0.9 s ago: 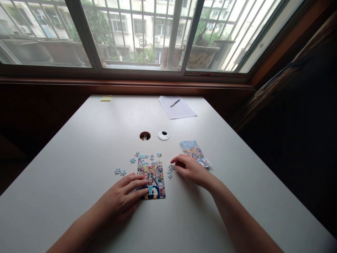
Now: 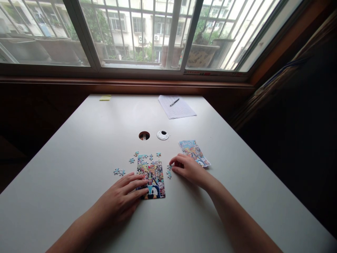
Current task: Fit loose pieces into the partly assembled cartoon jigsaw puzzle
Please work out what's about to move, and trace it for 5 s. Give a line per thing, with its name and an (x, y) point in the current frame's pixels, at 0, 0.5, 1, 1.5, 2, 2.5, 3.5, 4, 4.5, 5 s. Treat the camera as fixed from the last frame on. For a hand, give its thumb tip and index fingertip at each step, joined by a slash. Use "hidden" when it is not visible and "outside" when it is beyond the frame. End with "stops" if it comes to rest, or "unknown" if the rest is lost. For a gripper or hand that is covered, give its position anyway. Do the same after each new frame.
light blue jigsaw piece: (170, 167) (168, 162) (166, 161) stops
left hand: (136, 199)/(149, 192) (136, 199)/(149, 192) (136, 200)/(149, 192) (136, 200)/(150, 192) (136, 199)/(150, 192) (136, 199)/(150, 192) (137, 200)/(150, 192) (136, 199)/(150, 192) (120, 172)/(126, 169) (113, 167)/(118, 163)
right hand: (174, 168)/(170, 167) (172, 161)/(169, 159) (169, 161)/(167, 161) (167, 159)/(165, 158) (168, 159)/(166, 159) (173, 165)/(168, 166) stops

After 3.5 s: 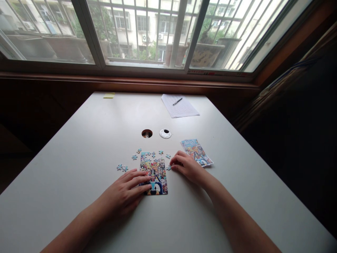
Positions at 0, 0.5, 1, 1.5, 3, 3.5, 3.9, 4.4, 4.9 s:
left hand: (139, 195)/(152, 188) (139, 194)/(152, 188) (124, 168)/(129, 165) (117, 163)/(121, 159) (118, 167)/(119, 165) (119, 165)/(119, 164) (120, 165)/(120, 163) stops

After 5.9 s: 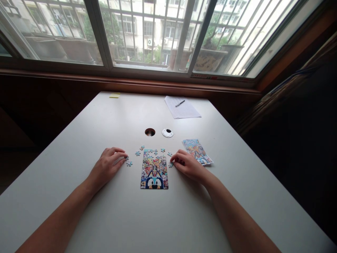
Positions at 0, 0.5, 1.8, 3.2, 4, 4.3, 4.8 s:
right hand: (176, 163)/(171, 164) (177, 163)/(171, 164) (176, 163)/(171, 164) (176, 163)/(171, 164) (176, 163)/(172, 164) (176, 157)/(168, 153) (175, 158)/(162, 152)

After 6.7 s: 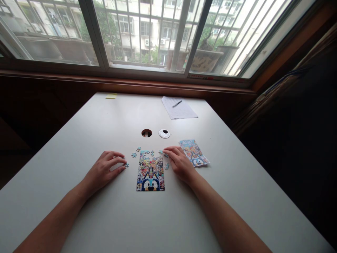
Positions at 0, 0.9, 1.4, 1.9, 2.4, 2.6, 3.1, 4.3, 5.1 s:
right hand: (170, 157)/(161, 152) (165, 159)/(160, 153) (164, 161)/(159, 155) (167, 158)/(164, 158) (166, 159)/(164, 160) (166, 159)/(163, 160) (166, 159)/(164, 160) (168, 160)/(159, 154) (169, 158)/(160, 153)

